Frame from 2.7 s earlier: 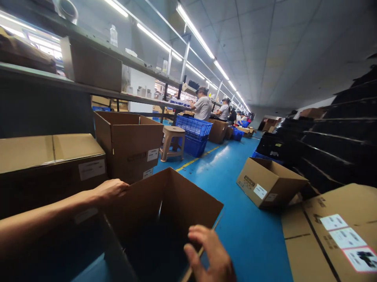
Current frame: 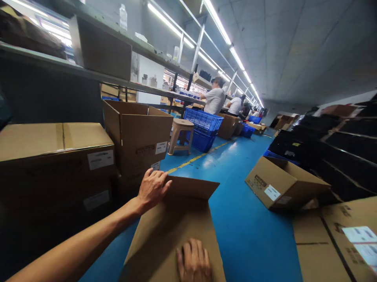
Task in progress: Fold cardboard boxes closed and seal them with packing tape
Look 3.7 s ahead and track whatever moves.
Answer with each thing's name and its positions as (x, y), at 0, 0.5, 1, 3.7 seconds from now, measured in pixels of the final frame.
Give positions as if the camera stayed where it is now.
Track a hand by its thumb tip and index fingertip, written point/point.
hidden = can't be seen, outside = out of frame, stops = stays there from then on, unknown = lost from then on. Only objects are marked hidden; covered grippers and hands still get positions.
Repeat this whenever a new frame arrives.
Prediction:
brown cardboard box: (174, 235) (178, 240) (173, 242) (148, 273)
left hand: (169, 183)/(168, 177) (159, 228)/(162, 227) (147, 220)/(143, 203) outside/(175, 259)
right hand: (183, 247)/(184, 248) (205, 228)/(210, 223) unknown

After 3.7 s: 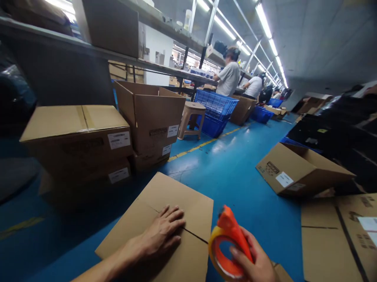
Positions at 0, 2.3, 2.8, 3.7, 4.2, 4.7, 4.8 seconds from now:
orange tape dispenser: (230, 244) (190, 223) (191, 223) (189, 223) (189, 225) stops
left hand: (179, 240)/(187, 224) (179, 203)/(173, 212) (179, 204)/(174, 212) (175, 203)/(173, 211) (170, 197)/(167, 202) (179, 205)/(175, 216) (179, 205)/(175, 216)
right hand: (225, 237)/(228, 222) (194, 233)/(193, 208) (194, 234)/(195, 208) (192, 233)/(193, 207) (193, 235)/(192, 209) (191, 238)/(192, 211) (191, 237)/(191, 211)

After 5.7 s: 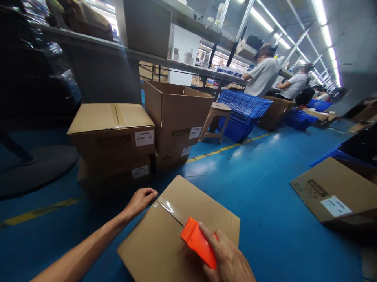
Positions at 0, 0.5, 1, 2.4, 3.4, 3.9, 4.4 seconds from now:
brown cardboard box: (180, 231) (181, 237) (187, 243) (195, 244) (196, 232) (203, 223) (210, 225)
orange tape dispenser: (199, 242) (201, 244) (233, 276) outside outside outside outside
left hand: (160, 193)/(158, 199) (158, 200)/(160, 190) (163, 242)/(178, 213) (249, 239)/(245, 218) (244, 261)/(242, 227) (243, 256)/(238, 224) (243, 252)/(236, 220)
right hand: (216, 264)/(200, 223) (216, 264)/(201, 224) outside/(226, 257) outside outside outside outside

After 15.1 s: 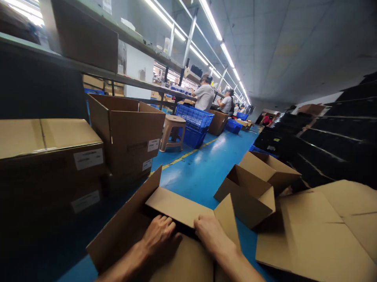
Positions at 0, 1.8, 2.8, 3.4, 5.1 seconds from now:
brown cardboard box with labels: (174, 235) (163, 243) (167, 240) (162, 245) (139, 264)
right hand: (204, 224)/(200, 227) (194, 244)/(194, 229) (194, 249)/(199, 234) (198, 259)/(200, 249) (186, 270)/(186, 255)

